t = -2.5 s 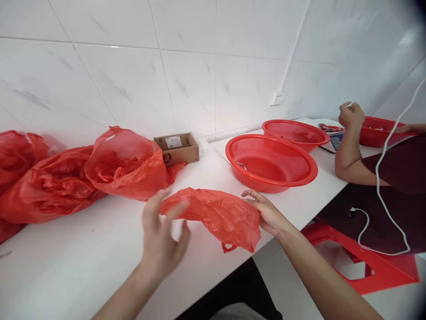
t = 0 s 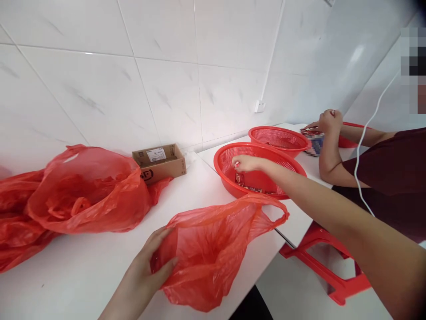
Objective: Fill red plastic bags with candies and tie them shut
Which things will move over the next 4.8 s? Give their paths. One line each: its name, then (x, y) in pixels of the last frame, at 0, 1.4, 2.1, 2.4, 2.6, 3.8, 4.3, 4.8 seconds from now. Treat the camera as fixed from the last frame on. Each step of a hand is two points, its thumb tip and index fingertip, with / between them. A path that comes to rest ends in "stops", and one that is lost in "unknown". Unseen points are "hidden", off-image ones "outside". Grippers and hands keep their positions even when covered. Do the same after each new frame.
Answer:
red plastic bag: (210, 249) (211, 247) (204, 256) (204, 253) (204, 248) (205, 242) (204, 241) (202, 240)
red plastic colander basket: (260, 172) (260, 172) (260, 172) (260, 172) (260, 172) hidden (267, 184) (267, 184)
shiny red candy with white edge: (237, 165) (211, 227) stops
dark red biscuit packet: hidden (235, 181) (193, 247) (189, 247) (183, 247) stops
red candy packet with white emblem: hidden hidden (201, 216) (218, 236) (237, 248) (197, 248) stops
left hand: (174, 250)/(177, 228) (177, 264)/(183, 226) (180, 262)/(181, 223) (173, 256)/(174, 222) (166, 254)/(156, 217) (172, 261)/(170, 222) (172, 252)/(165, 220) (160, 253)/(154, 236)
right hand: (238, 170)/(235, 165) (242, 189)/(237, 183) (195, 233)/(195, 218) (218, 243)/(215, 237) (244, 259)/(240, 253) unknown

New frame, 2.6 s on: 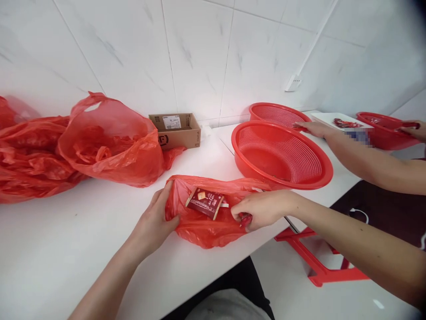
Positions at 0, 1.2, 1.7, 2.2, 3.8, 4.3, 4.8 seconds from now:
red plastic bag: (212, 213) (214, 208) (213, 208) (211, 206) hidden (193, 211) (206, 188)
red plastic colander basket: (282, 156) hidden (318, 110) stops
red candy packet with white emblem: (245, 219) (208, 211) (208, 211) (208, 211) (208, 211) (208, 211) hidden
small dark wrapped candy: hidden hidden hidden (305, 188) (302, 165) (192, 189) hidden
left hand: (177, 211)/(170, 178) (182, 217)/(183, 185) (183, 210)/(178, 182) (172, 209)/(167, 195) unknown

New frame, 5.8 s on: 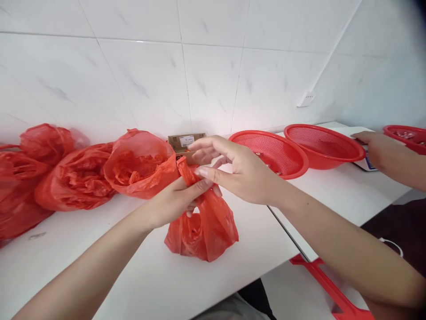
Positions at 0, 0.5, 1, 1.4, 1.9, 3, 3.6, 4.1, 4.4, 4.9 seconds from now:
red plastic bag: (202, 222) (203, 216) (210, 221) (205, 213) (207, 213) (210, 211) (211, 216) (213, 212) (218, 210) (221, 213)
left hand: (212, 180)/(212, 194) (208, 198)/(213, 205) (196, 196)/(208, 187) (172, 216)/(179, 219) (188, 194)/(191, 197) (189, 197)/(192, 198) (190, 197)/(192, 199) (187, 200)/(190, 199) (190, 205)/(187, 201) (199, 193)/(203, 185)
right hand: (203, 173)/(188, 159) (216, 181)/(206, 173) (208, 192)/(206, 200) (232, 186)/(232, 194) (218, 190)/(220, 191) (230, 187)/(229, 185) (228, 194)/(224, 197) (239, 191)/(238, 192) (250, 193)/(253, 194) (250, 192)/(247, 188)

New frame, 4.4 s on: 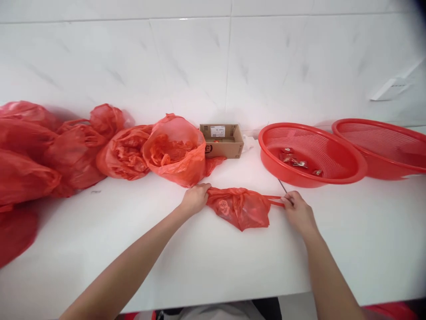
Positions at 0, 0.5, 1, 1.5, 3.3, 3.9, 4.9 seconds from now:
red plastic bag: (240, 208) (244, 212) (247, 208) (250, 211) hidden (101, 199) (101, 199)
red plastic bag: hidden hidden hidden hidden hidden (170, 154) (214, 172)
left hand: (211, 196)/(210, 192) (223, 186)/(229, 179) (256, 189)/(257, 189) (251, 187)/(253, 186) unknown
right hand: (281, 198)/(284, 201) (285, 198)/(280, 192) (220, 232)/(212, 206) (163, 285)/(151, 269) (126, 316)/(125, 306) (183, 162)/(181, 152) (271, 149)/(270, 148)

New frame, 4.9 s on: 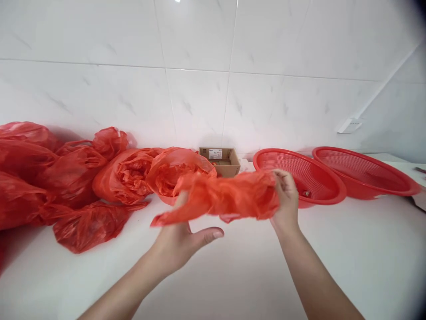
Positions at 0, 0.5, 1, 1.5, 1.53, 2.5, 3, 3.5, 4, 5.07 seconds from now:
red plastic bag: (223, 196) (225, 233) (247, 251) (276, 252) (273, 252) (259, 266) (247, 239) (250, 240) (251, 254) (240, 243)
left hand: (215, 219)/(204, 190) (231, 230)/(228, 244) (209, 237)/(210, 241) (219, 257)/(214, 240) (225, 261)/(224, 249) (231, 270)/(256, 254) (228, 233)/(231, 225) (229, 251)/(231, 226) (230, 252)/(230, 236) (220, 238)/(219, 222)
right hand: (271, 175)/(270, 174) (274, 227)/(271, 220) (309, 240)/(310, 235) (328, 226)/(323, 222) (324, 225)/(318, 221) (271, 239)/(264, 238) (282, 243)/(264, 228) (278, 266)/(273, 239) (280, 234)/(274, 215) unknown

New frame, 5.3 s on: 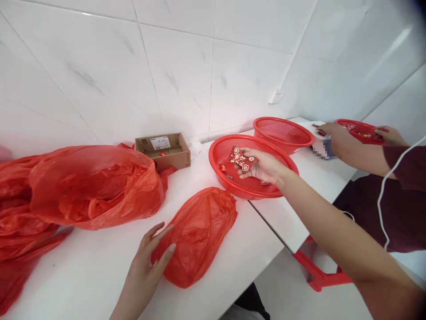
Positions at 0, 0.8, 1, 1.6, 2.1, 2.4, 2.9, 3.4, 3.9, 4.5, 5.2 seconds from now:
red plastic bag: (196, 236) (189, 235) (195, 233) (196, 226) (194, 233) (197, 229) (196, 231) (195, 237) (195, 233) stops
red packet with circle pattern: (241, 161) (212, 198) (204, 208) stops
red candy packet with white emblem: hidden (250, 176) (250, 176) (249, 169) (219, 199) (189, 228) stops
small dark wrapped candy: (229, 176) (229, 176) (229, 176) (229, 176) (229, 176) (229, 176) (230, 173) (204, 218) (206, 241) stops
small orange-red candy: (222, 167) (222, 167) (222, 167) (222, 167) (222, 167) hidden hidden hidden (210, 207) (203, 224) (203, 224)
small red and silver candy: (264, 183) (264, 183) (264, 183) (264, 183) (264, 183) (264, 183) (264, 183) (264, 183) (264, 183) (263, 183) (217, 210)
left hand: (173, 241)/(174, 226) (162, 246)/(158, 219) (166, 248)/(163, 218) (167, 238)/(160, 219) (169, 241)/(163, 223) (172, 244)/(163, 220) (172, 245)/(167, 221) (172, 245)/(165, 220) (171, 246)/(163, 219) (172, 244)/(164, 219) (173, 241)/(163, 218)

